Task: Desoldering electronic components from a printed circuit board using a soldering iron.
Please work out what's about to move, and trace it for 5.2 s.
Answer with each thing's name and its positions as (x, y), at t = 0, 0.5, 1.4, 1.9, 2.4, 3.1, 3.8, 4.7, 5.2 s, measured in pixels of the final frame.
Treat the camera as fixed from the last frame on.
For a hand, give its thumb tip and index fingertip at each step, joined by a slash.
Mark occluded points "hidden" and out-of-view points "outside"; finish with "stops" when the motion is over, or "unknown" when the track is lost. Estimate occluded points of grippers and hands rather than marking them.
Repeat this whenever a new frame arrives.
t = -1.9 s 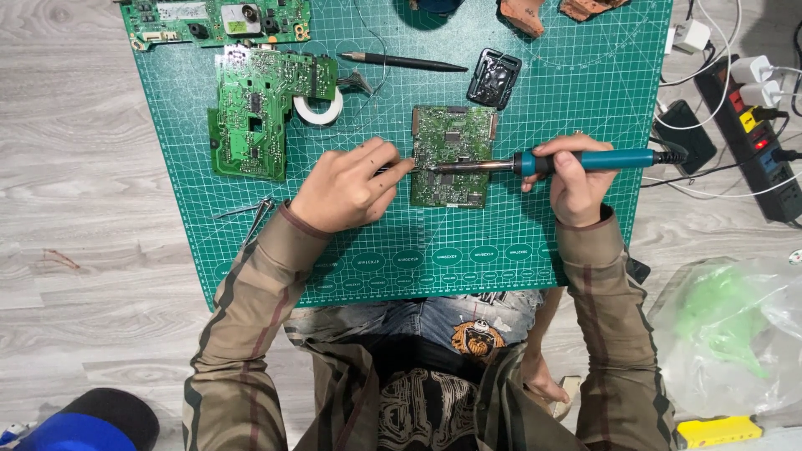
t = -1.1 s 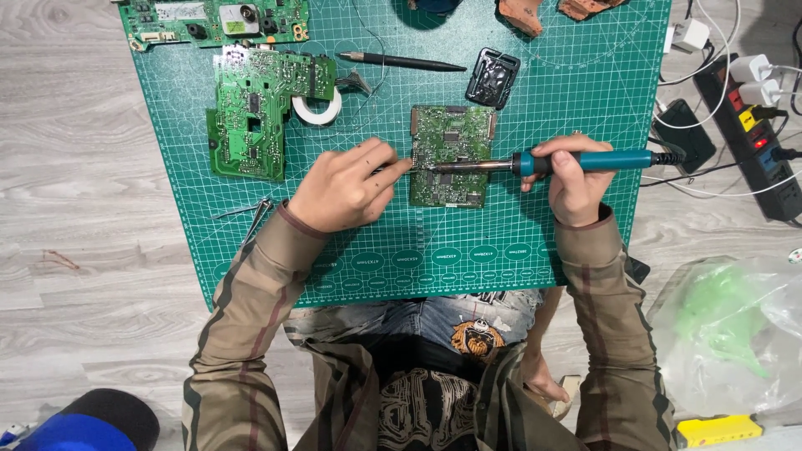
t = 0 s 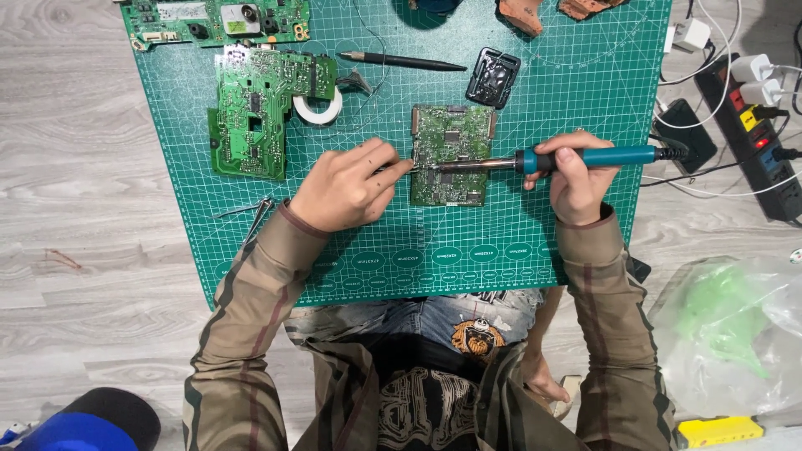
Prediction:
teal soldering iron: (554, 159) (552, 160) (555, 156) (576, 148) (628, 122) (644, 123) (632, 131) (630, 135) (620, 111)
thin metal tweezers: (388, 165) (388, 166) (387, 166) (381, 155) (390, 148) (372, 145) (371, 150) (377, 115) (377, 115)
thin piece of solder wire: (380, 44) (380, 44) (380, 44) (380, 44) (380, 44) hidden hidden outside (417, 137)
left hand: (392, 165)/(407, 165) (392, 167)/(405, 169) (389, 165)/(403, 167) (387, 162)/(397, 158) (392, 168)/(399, 161) (380, 172)/(389, 158) (384, 172)/(382, 165) (361, 3)/(353, 7) (410, 150)/(418, 150)
right hand: (562, 151)/(538, 157) (561, 151)/(537, 157) (567, 147)/(544, 153) (602, 133)/(574, 140) (668, 115)/(637, 106) (680, 126)/(662, 111) (665, 132)/(651, 118) (658, 136)/(648, 127) (652, 110)/(636, 96)

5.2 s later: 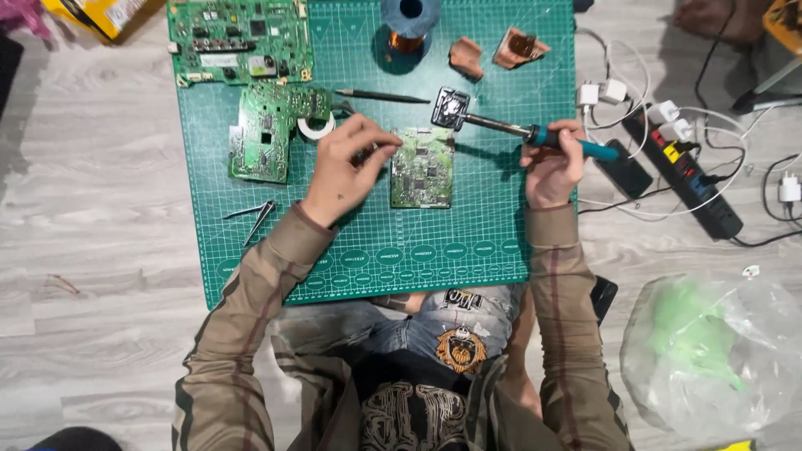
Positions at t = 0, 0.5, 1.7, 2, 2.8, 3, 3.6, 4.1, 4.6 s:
teal soldering iron: (549, 137) (519, 140) (513, 156) (512, 157) (504, 159) stops
left hand: (393, 144)/(399, 142) (385, 140)/(387, 142) (394, 148)/(391, 154) stops
right hand: (570, 132)/(558, 126) (537, 131)/(525, 135) (524, 147)/(512, 152) (524, 147)/(512, 152) (511, 148)/(502, 153) stops

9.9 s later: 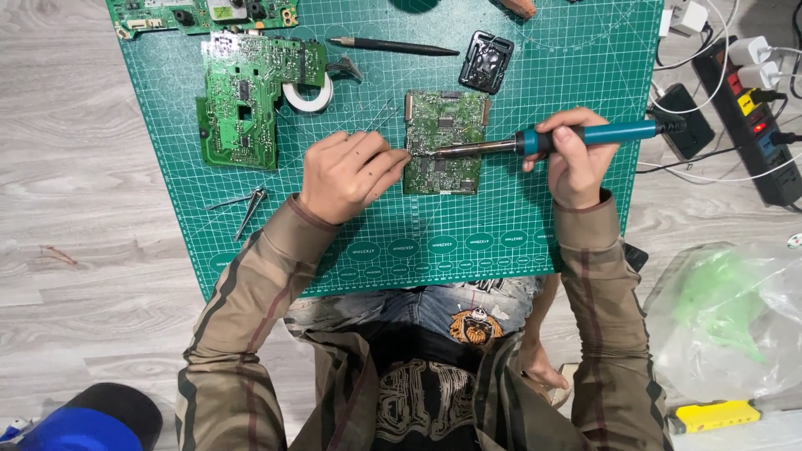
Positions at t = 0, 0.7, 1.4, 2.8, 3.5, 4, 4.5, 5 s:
teal soldering iron: (548, 139) (564, 134) (565, 132) (545, 145) (544, 146) (554, 143) (560, 138) (566, 147)
thin metal tweezers: (373, 121) (373, 121) (360, 133) (377, 144) (377, 144) (375, 145) (378, 148) (382, 147)
left hand: (406, 152)/(400, 154) (390, 156)/(375, 169) (374, 128)/(372, 124) (388, 136)/(397, 138) (390, 136)/(397, 137) (379, 135)/(391, 139) (362, 145)/(393, 139) (374, 140)/(398, 136)
right hand: (563, 130)/(544, 133) (585, 122)/(564, 125) (582, 122)/(563, 125) (557, 136)/(542, 138) (557, 135)/(541, 137) (572, 131)/(554, 132) (581, 128)/(562, 131) (585, 136)/(564, 136)

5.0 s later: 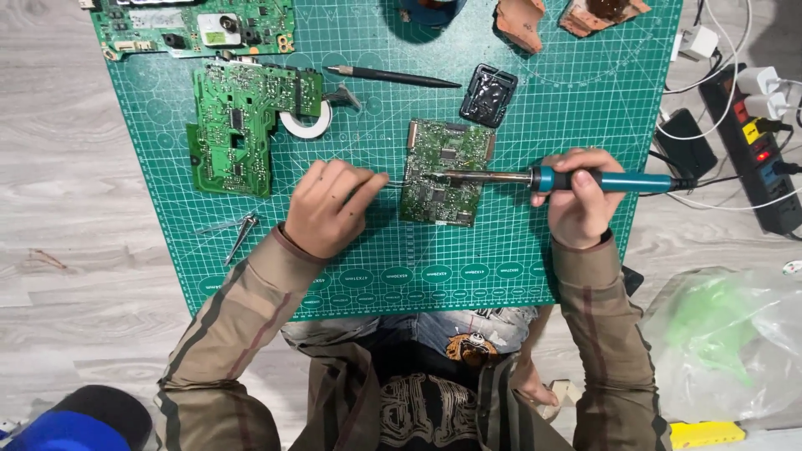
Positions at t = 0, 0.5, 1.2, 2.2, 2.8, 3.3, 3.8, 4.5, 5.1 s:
teal soldering iron: (561, 180) (566, 181) (561, 180) (548, 184) (546, 181) (579, 170) (620, 154) (623, 143) (639, 148)
thin metal tweezers: (373, 182) (376, 184) (377, 185) (379, 185) (378, 187) (375, 184) (375, 185) (412, 155) (414, 144)
left hand: (365, 174)/(391, 170) (373, 180)/(391, 171) (373, 183)/(399, 172) (372, 186)/(400, 176) (368, 183)/(401, 174) (366, 180)/(392, 173) (375, 182)/(394, 170) (414, 144)/(434, 158) (422, 138)/(435, 150)
right hand: (580, 171)/(560, 169) (584, 174)/(564, 172) (578, 174)/(558, 173) (561, 176)/(545, 175) (557, 175)/(540, 173) (603, 162)/(580, 160) (654, 148)/(628, 142) (658, 141)/(631, 132) (678, 146)/(654, 135)

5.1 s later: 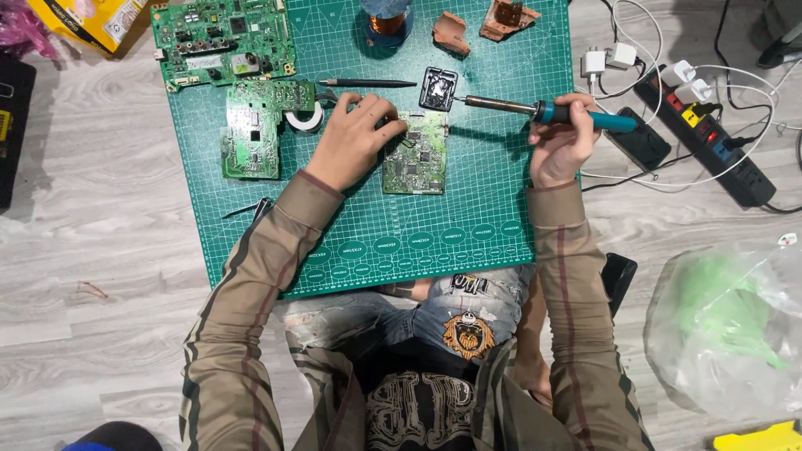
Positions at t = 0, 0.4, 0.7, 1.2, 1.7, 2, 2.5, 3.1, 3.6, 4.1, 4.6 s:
teal soldering iron: (556, 114) (555, 114) (556, 115) (535, 120) (524, 128) (524, 127) (519, 125) (514, 126) (519, 125) (514, 133) (523, 134)
thin metal tweezers: (385, 123) (381, 124) (370, 130) (355, 159) (357, 159) (353, 153) (347, 150) (341, 150) (343, 148) (341, 152) (347, 158)
left hand: (390, 118)/(401, 126) (387, 119)/(398, 127) (375, 127)/(391, 130) (354, 155)/(371, 152) (353, 157)/(374, 151) (347, 149)/(371, 145) (349, 151)/(367, 145) (348, 148)/(362, 143) (349, 149)/(362, 141) (348, 153)/(359, 145) (352, 158)/(363, 149)
right hand: (581, 104)/(565, 104) (580, 104)/(564, 104) (582, 104)/(564, 104) (552, 107)/(537, 111) (543, 113)/(527, 119) (542, 115)/(528, 119) (536, 113)/(518, 116) (532, 114)/(515, 115) (533, 114)/(516, 116) (532, 121)/(515, 125) (539, 122)/(524, 125)

